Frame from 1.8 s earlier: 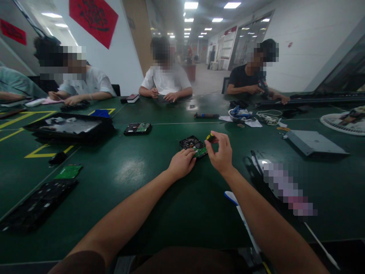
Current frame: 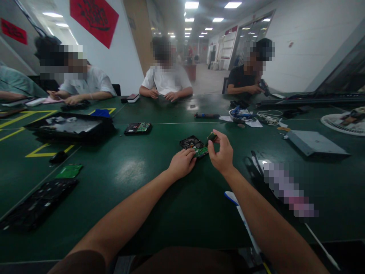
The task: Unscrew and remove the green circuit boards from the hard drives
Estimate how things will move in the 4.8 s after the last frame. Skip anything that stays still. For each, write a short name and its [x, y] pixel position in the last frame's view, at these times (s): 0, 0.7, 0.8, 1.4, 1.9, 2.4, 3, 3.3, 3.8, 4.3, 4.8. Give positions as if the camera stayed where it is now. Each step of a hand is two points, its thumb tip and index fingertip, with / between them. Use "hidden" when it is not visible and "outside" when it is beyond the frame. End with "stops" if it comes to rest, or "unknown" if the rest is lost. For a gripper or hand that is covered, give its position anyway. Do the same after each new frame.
yellow and black screwdriver: [211, 137] [210, 138] [211, 137] [210, 138] [210, 137] [212, 138] [209, 138] [213, 139] [212, 139] [223, 138] [217, 147]
right hand: [210, 142]/[213, 130] [208, 143]/[211, 131] [209, 142]/[213, 130] [208, 143]/[212, 130] [209, 143]/[213, 130] [209, 143]/[213, 130] [208, 143]/[211, 131] [209, 142]/[214, 131] [208, 143]/[214, 131] [217, 139]/[222, 129] [216, 148]/[214, 146]

